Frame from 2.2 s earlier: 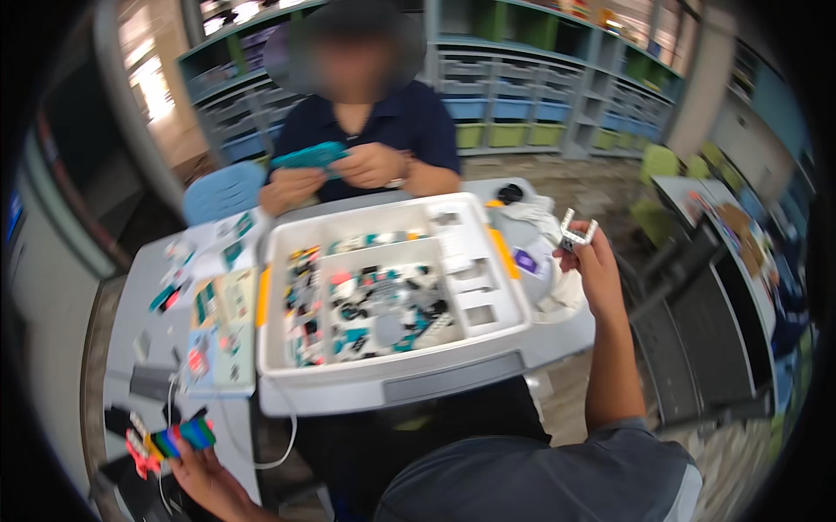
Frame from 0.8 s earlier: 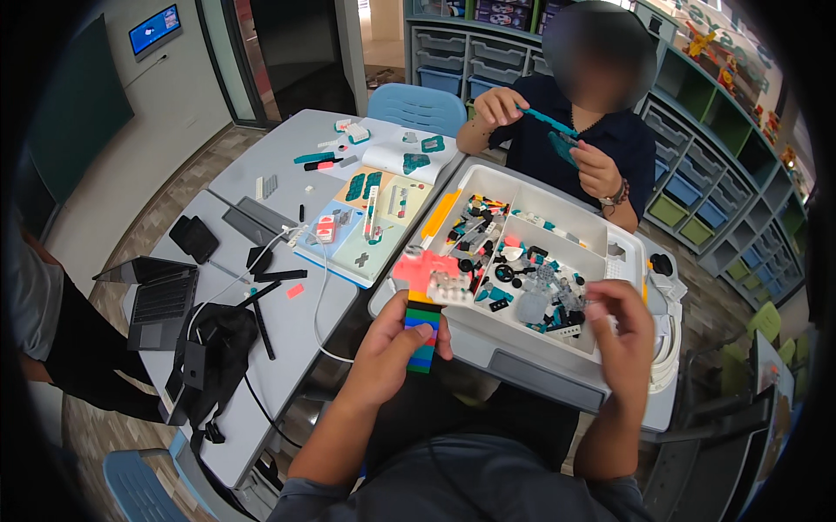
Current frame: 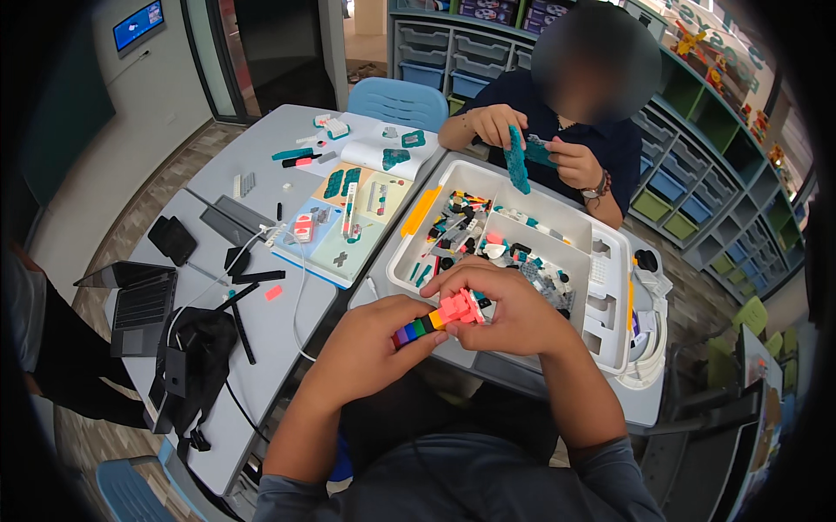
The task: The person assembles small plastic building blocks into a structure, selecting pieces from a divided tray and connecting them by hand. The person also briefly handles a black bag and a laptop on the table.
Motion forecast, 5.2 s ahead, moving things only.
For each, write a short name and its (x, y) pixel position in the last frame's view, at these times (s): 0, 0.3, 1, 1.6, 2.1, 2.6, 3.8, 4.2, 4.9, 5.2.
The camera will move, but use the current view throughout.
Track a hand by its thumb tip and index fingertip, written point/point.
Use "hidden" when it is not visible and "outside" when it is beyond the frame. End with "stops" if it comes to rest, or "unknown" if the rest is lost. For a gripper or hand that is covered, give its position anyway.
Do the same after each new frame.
rainbow brick stack: (417, 329) (423, 327) (425, 314) (404, 325) (407, 332) (451, 348) (438, 351) (396, 324) (377, 303) (381, 303)
pink brick figure with eyes: (456, 308) (461, 308) (465, 295) (654, 337) (634, 334) (642, 348) stops
white angled brick piece: (473, 305) (478, 308) (461, 323) (413, 316) (422, 320) (482, 347) (662, 313) hidden hidden hidden
left hand: (441, 342)/(435, 313) (440, 342)/(439, 313) (439, 331)/(439, 300) (409, 318)/(411, 304) (411, 323)/(413, 310) (466, 360)/(466, 341) (433, 330)/(445, 311) (394, 323)/(378, 282) (377, 295)/(362, 266) (382, 295)/(367, 268)
right hand: (456, 332)/(436, 296) (457, 332)/(443, 300) (461, 318)/(446, 286) (648, 346)/(654, 335) (632, 346)/(638, 331) (568, 369)/(583, 314) (650, 315)/(661, 295) (499, 313)/(488, 299) (494, 324)/(483, 316) (504, 310)/(499, 305)

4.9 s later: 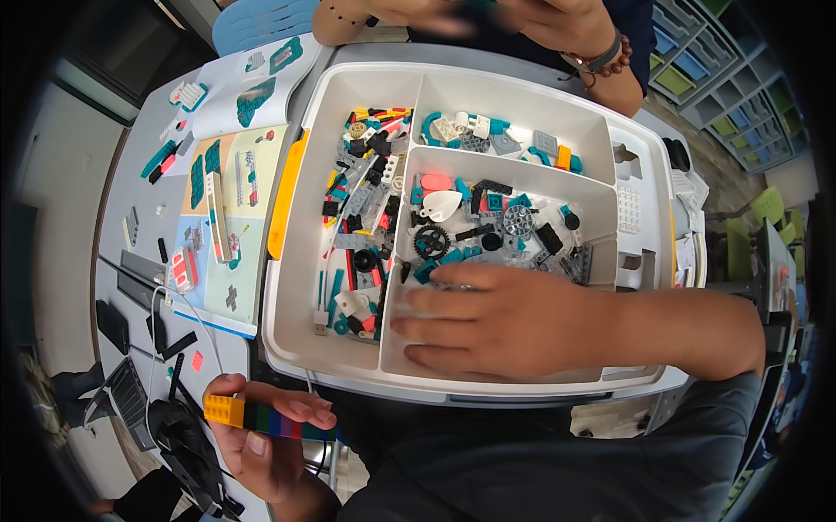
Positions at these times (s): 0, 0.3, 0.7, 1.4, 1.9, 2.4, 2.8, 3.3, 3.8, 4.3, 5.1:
rainbow brick stack: (269, 419) (274, 415) (278, 414) (461, 330) (440, 345) (443, 346) (443, 346) (443, 346) (443, 346) hidden hidden
pink and white brick block: (183, 269) (183, 269) (183, 269) (183, 269) (183, 269) (188, 260) (270, 398) (646, 345) (628, 335) (623, 417) hidden
left hand: (255, 435)/(227, 370) (261, 429)/(235, 365) (266, 429)/(242, 363) (241, 386)/(201, 326) (122, 425)/(116, 414) (203, 260)/(182, 249) (285, 404)/(237, 328) (606, 351)/(639, 320) (597, 341)/(613, 316) (522, 413)/(547, 350) (216, 472)/(181, 466)
right hand: (463, 350)/(441, 342) (476, 312)/(468, 302) (499, 313)/(484, 303) (488, 329)/(471, 298) (471, 341)/(459, 325) (512, 359)/(504, 324) (692, 372)/(700, 344) (714, 367)/(711, 362) (720, 334)/(712, 331) (732, 336)/(728, 321) (184, 459)/(170, 450)

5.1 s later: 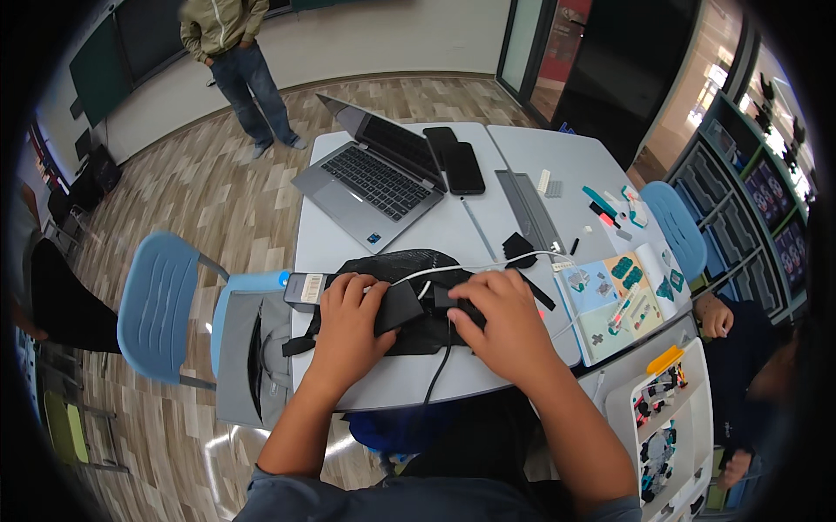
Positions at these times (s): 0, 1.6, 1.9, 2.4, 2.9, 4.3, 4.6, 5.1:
glossy black power bank: (313, 290) (344, 305) (346, 299) (346, 298) (338, 297) (438, 288) (412, 276) (406, 287)
dark gray battery box: (397, 307) (389, 323) (389, 323) (389, 323) (389, 324) (498, 306) hidden hidden
small black hub with cord: (455, 300) (526, 391) stops
left hand: (391, 332)/(386, 285) (349, 332)/(356, 283) (348, 334)/(356, 277) (355, 350)/(370, 281) (341, 333)/(347, 281) (446, 332)/(459, 271) (410, 321)/(429, 256) (410, 332)/(422, 258)
right hand: (458, 317)/(460, 296) (384, 309)/(388, 294) (399, 286)/(408, 282) (468, 244)/(475, 241) (409, 346)/(398, 292) (494, 330)/(497, 281) (473, 316)/(477, 280) (475, 312)/(481, 291)

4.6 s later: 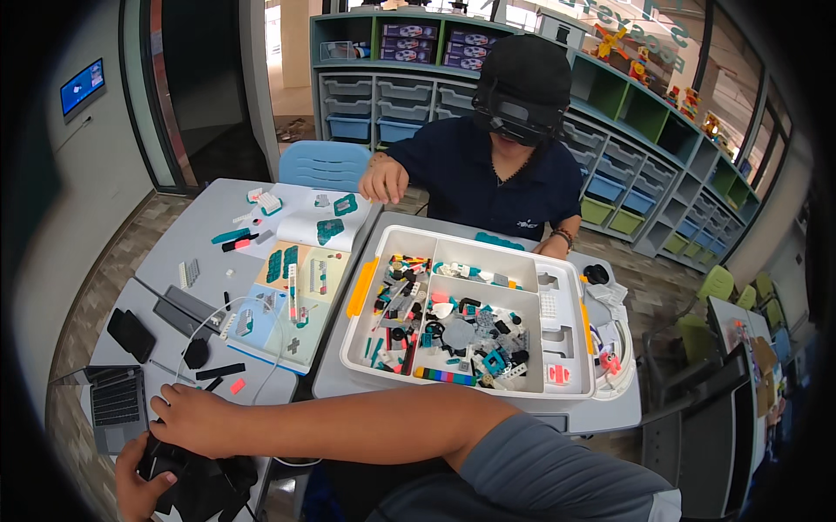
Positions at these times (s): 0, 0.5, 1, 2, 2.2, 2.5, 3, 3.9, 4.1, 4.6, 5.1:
dark gray battery box: hidden hidden hidden (167, 438) (164, 430) (164, 427) (159, 423) (164, 420) (165, 417) (178, 418) (178, 428)
left hand: (176, 483)/(150, 433) (178, 490)/(146, 440) (193, 483)/(158, 427) (195, 487)/(156, 430) (191, 488)/(147, 428) (194, 477)/(156, 419) (186, 468)/(160, 424) (189, 470)/(158, 423) (188, 468)/(157, 423) (190, 463)/(145, 410) (191, 469)/(136, 402)
right hand: (193, 444)/(168, 425) (184, 444)/(170, 431) (207, 452)/(173, 435) (222, 449)/(161, 438) (221, 436)/(160, 429) (220, 434)/(159, 430) (216, 434)/(156, 427) (215, 433)/(160, 424) (215, 432)/(161, 416) (207, 431)/(171, 400) (206, 440)/(171, 410)

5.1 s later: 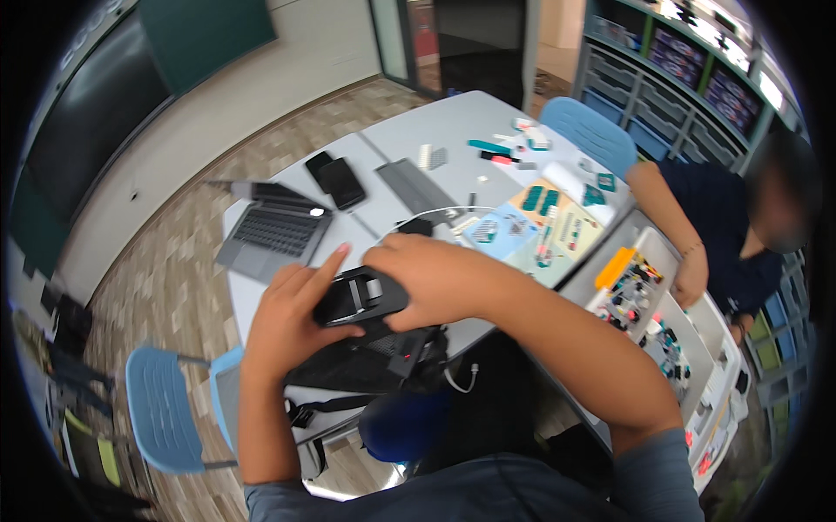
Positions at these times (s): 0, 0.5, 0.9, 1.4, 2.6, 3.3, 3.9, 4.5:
glossy black power bank: (337, 301) (313, 301) (317, 282) (338, 266) (299, 277) (325, 282) (334, 309) (350, 309)
dark gray battery box: (380, 292) (348, 287) (333, 285) (357, 269) (314, 283) (342, 287) (348, 312) (360, 309)
small black hub with cord: (409, 352) (396, 342) (390, 336) (382, 330) hidden (387, 348) (408, 326) (427, 328)
left hand: (352, 336)/(345, 243) (327, 326)/(293, 255) (317, 311)/(295, 261) (350, 300)/(320, 253) (277, 286)/(293, 264) (323, 279)/(321, 251) (366, 330)/(336, 276) (369, 320)/(339, 279)
right hand: (397, 318)/(375, 270) (334, 299)/(327, 244) (360, 345)/(371, 326) (370, 338)/(378, 314) (338, 327)/(308, 287) (398, 371)/(400, 321) (416, 360)/(423, 315) (462, 381)/(471, 344)

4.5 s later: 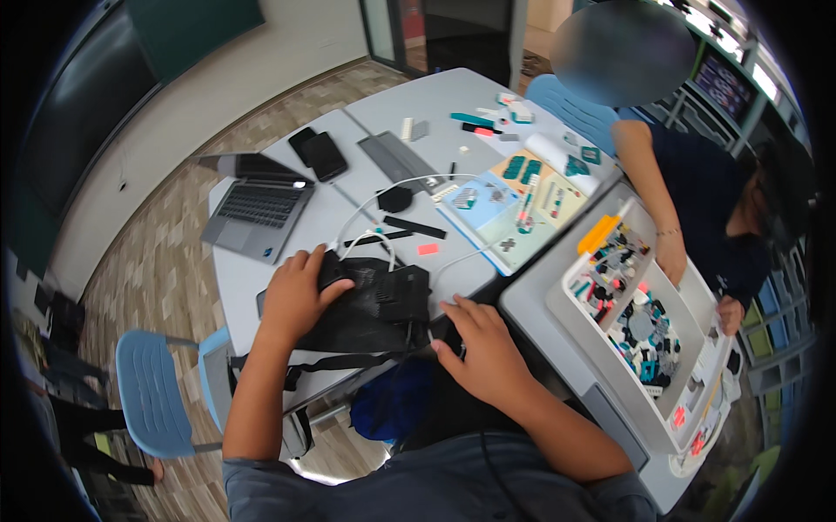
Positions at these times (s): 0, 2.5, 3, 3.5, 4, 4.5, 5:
long white brick beam: (528, 204) (543, 234) (627, 378) (633, 366) (637, 374) (658, 297) (654, 277)
glossy black power bank: (324, 271) (286, 286) stops
dark gray battery box: (334, 271) (305, 294) stops
left hand: (347, 287)/(317, 247) (533, 270)/(532, 254) (590, 397)/(601, 381) (602, 378)/(611, 363) (606, 382)/(611, 370) (650, 303)/(641, 305) (649, 287)/(634, 286)

